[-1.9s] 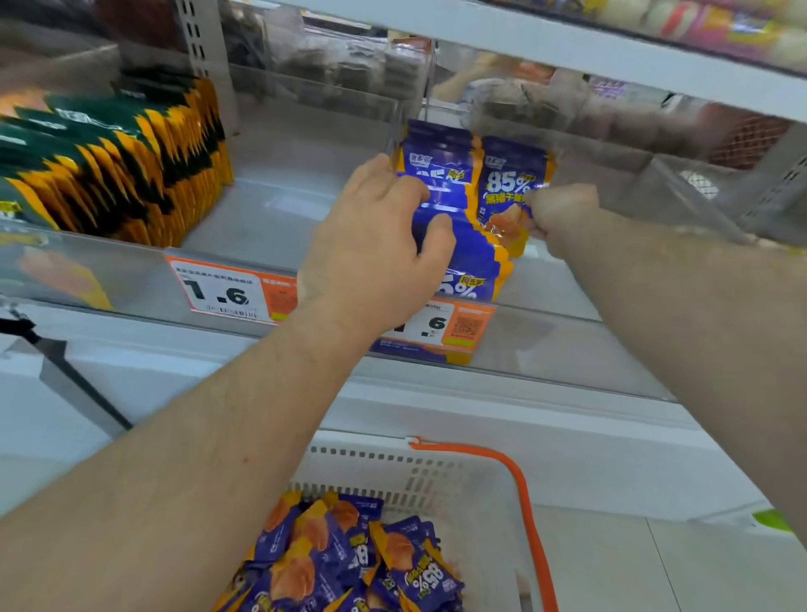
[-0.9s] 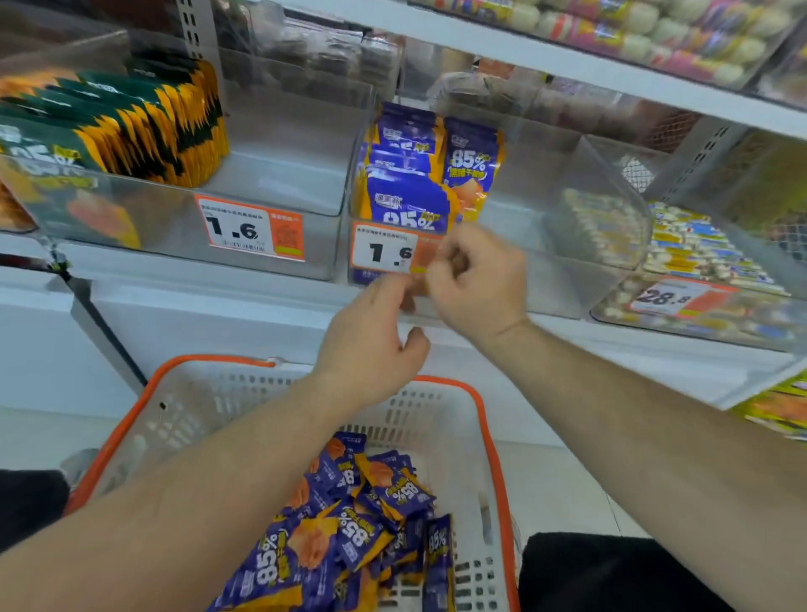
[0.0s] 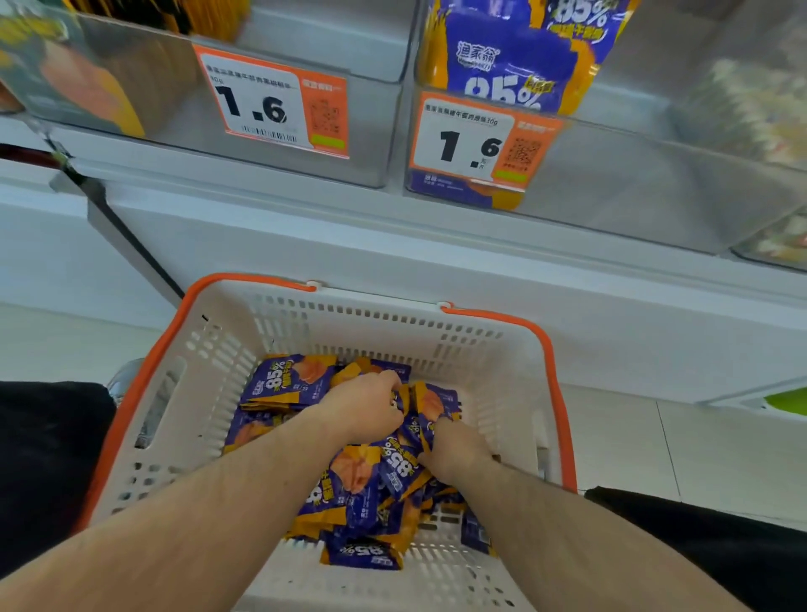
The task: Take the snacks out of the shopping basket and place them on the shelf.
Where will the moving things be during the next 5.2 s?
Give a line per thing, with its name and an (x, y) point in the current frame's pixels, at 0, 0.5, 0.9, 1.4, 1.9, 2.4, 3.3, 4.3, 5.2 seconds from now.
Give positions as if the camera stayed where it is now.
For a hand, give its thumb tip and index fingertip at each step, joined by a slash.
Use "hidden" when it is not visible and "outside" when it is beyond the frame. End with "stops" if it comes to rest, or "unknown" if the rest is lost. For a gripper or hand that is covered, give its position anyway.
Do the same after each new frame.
purple and yellow snack packet: hidden (422, 398) (452, 329) (648, 29) (615, 48) (578, 20) outside stops
purple and yellow snack packet: hidden hidden (441, 418) (441, 418) (441, 418) (441, 418) (441, 418) (441, 418) (469, 321)
left hand: (396, 406)/(399, 384) (435, 429)/(417, 380) (453, 295)/(456, 279) outside outside outside (521, 121)/(525, 82) (397, 386)/(409, 379) (464, 293)/(468, 285)
right hand: (419, 452)/(439, 437) (434, 378)/(429, 396) (445, 292)/(447, 296) (687, 12)/(697, 29) (630, 18)/(649, 21) (586, 18)/(605, 27) outside (455, 458)/(460, 439) (475, 304)/(484, 309)

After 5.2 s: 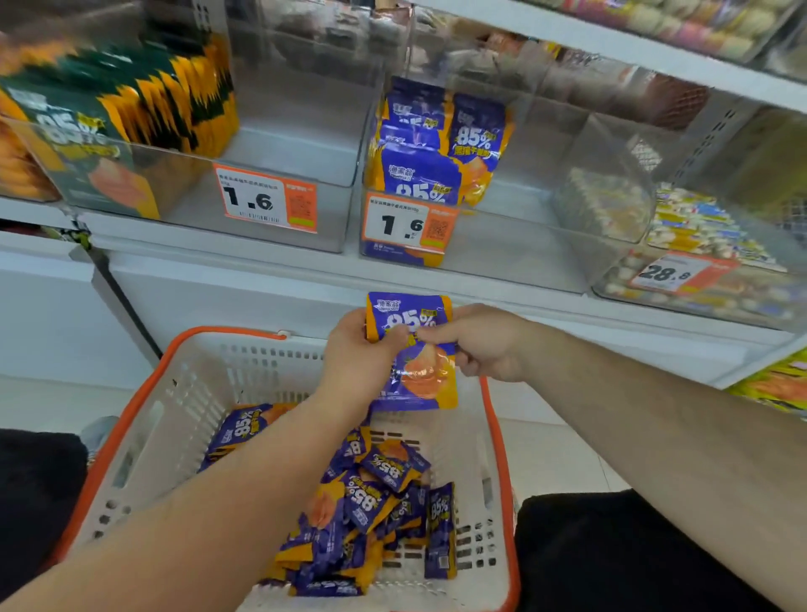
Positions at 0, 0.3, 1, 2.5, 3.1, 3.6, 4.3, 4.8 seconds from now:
purple and yellow snack packet: (412, 351) (477, 242) (486, 165) (475, 146) (475, 146) (475, 146) (475, 146) hidden
purple and yellow snack packet: (393, 464) (393, 464) (393, 464) (390, 462) (408, 435) (396, 393) (511, 169) (482, 157)
left hand: (403, 325)/(405, 319) (408, 169)/(409, 174) (411, 137)/(406, 120) (374, 414)/(384, 410) (367, 441)/(376, 434) (391, 390)/(387, 366) (410, 138)/(406, 131) (410, 137)/(400, 134)
right hand: (412, 334)/(420, 338) (480, 220)/(484, 232) (488, 156)/(501, 156) (409, 472)/(415, 477) (423, 436)/(422, 441) (402, 352)/(422, 339) (524, 174)/(530, 175) (480, 168)/(496, 154)

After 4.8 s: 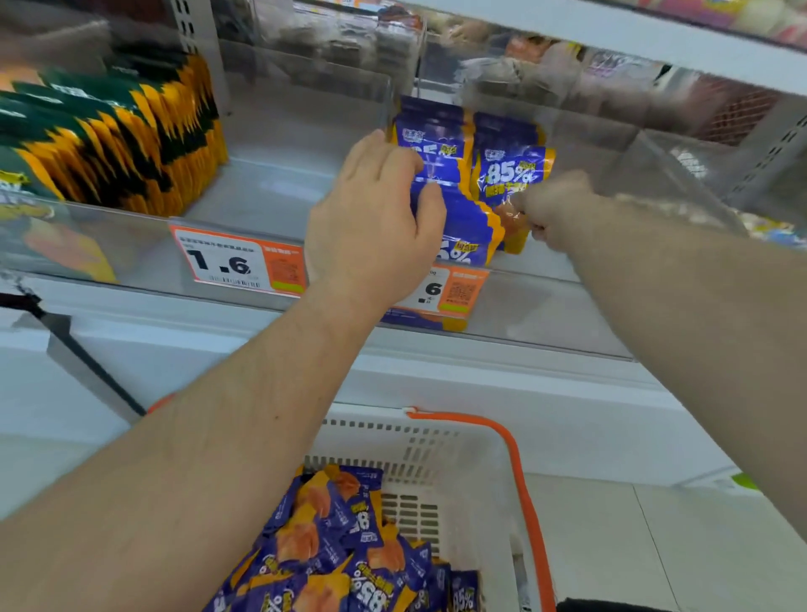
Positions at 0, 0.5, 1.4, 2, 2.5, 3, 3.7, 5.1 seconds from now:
purple and yellow snack packet: (512, 189) (507, 188) (522, 213) stops
purple and yellow snack packet: (382, 574) (382, 574) (382, 574) (382, 574) (382, 574) (404, 560) (411, 434) (516, 206)
left hand: (424, 181)/(411, 174) (425, 179)/(413, 175) (407, 477)/(413, 451) (372, 508)/(379, 494) (352, 546)/(357, 547) (339, 552)/(345, 540) (373, 433)/(384, 460) (443, 189)/(420, 165)
right hand: (510, 203)/(530, 186) (496, 213)/(500, 204) (440, 433)/(439, 440) (400, 558)/(417, 567) (417, 561)/(423, 558) (437, 545)/(435, 553) (426, 424)/(475, 398) (527, 196)/(539, 195)

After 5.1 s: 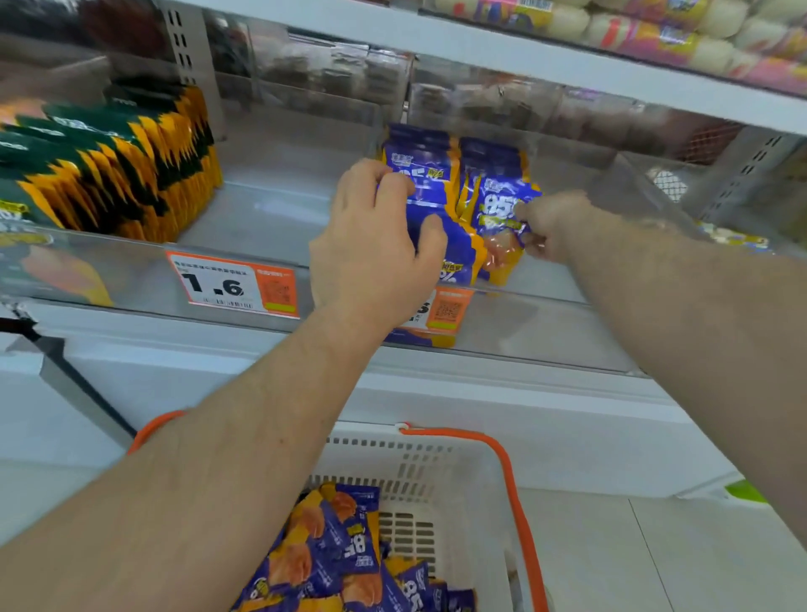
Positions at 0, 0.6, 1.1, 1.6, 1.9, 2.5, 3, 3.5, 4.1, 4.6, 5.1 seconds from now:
purple and yellow snack packet: (502, 225) (487, 217) (497, 270) (497, 270) (497, 270) (497, 270) (497, 270) (497, 270) hidden hidden hidden
purple and yellow snack packet: hidden hidden hidden outside outside outside (400, 517) (509, 404) (512, 256) (503, 240) (502, 237)
left hand: (428, 212)/(406, 190) (428, 208)/(407, 193) (445, 256)/(436, 219) (384, 477)/(389, 460) (364, 527)/(376, 513) (343, 530)/(349, 527) (378, 489)/(380, 479) (416, 278)/(409, 273) (418, 219)/(405, 198) (419, 219)/(402, 204) (420, 221)/(403, 209)
right hand: (512, 215)/(523, 215) (498, 216)/(519, 211) (536, 192)/(526, 192) (400, 440)/(405, 444) (396, 555)/(403, 556) (421, 574)/(414, 570) (449, 494)/(439, 473) (498, 374)/(489, 351) (520, 255)/(525, 249) (498, 252)/(504, 243) (475, 257)/(480, 250)

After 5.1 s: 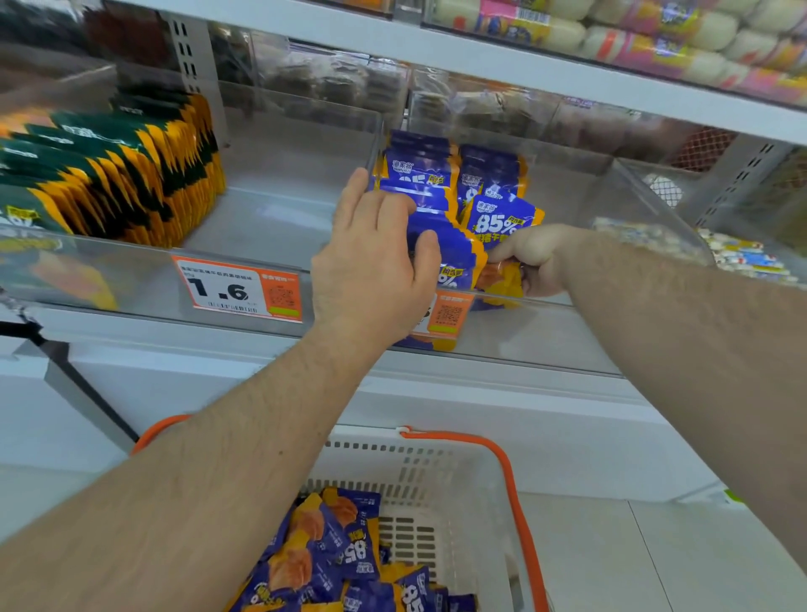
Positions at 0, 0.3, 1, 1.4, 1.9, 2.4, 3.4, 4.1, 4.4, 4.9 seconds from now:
purple and yellow snack packet: (502, 242) (522, 207) (504, 225) (500, 206) (511, 217) (529, 215) (509, 210) (491, 212) (490, 219) (489, 260)
left hand: (421, 227)/(404, 215) (420, 227)/(405, 216) (423, 228)/(406, 219) (422, 228)/(406, 223) (422, 225)/(406, 218) (421, 227)/(406, 220) (421, 229)/(405, 221) (423, 228)/(405, 221) (423, 227)/(407, 221) (446, 370)/(444, 344)
right hand: (475, 262)/(480, 255) (501, 232)/(509, 226) (493, 249)/(510, 238) (489, 219)/(507, 206) (496, 233)/(509, 229) (530, 229)/(533, 219) (508, 223)/(523, 210) (473, 233)/(497, 240) (473, 244)/(497, 245) (484, 277)/(489, 288)

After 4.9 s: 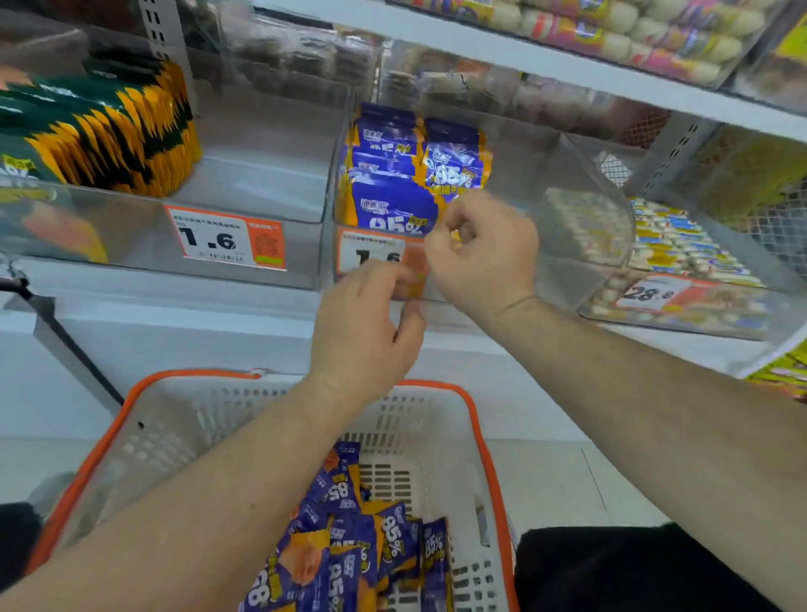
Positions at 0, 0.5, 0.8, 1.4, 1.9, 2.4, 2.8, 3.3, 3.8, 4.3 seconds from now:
purple and yellow snack packet: (434, 562) (434, 562) (434, 562) (411, 563) (382, 562) (388, 559) (393, 558) (398, 426) (481, 248) (475, 196)
left hand: (412, 299)/(411, 280) (360, 451)/(368, 438) (362, 461)/(369, 448) (354, 477)/(363, 466) (346, 490)/(355, 482) (343, 496)/(350, 488) (354, 508)/(354, 485) (392, 390)/(398, 375) (408, 196)/(417, 219) (387, 207)/(355, 160)
right hand: (443, 220)/(447, 231) (407, 510)/(410, 507) (412, 539)/(414, 525) (381, 559)/(397, 547) (368, 554)/(371, 561) (364, 582)/(401, 516) (411, 528)/(403, 525) (412, 380)/(422, 377) (495, 238)/(503, 245) (491, 196)/(494, 195)

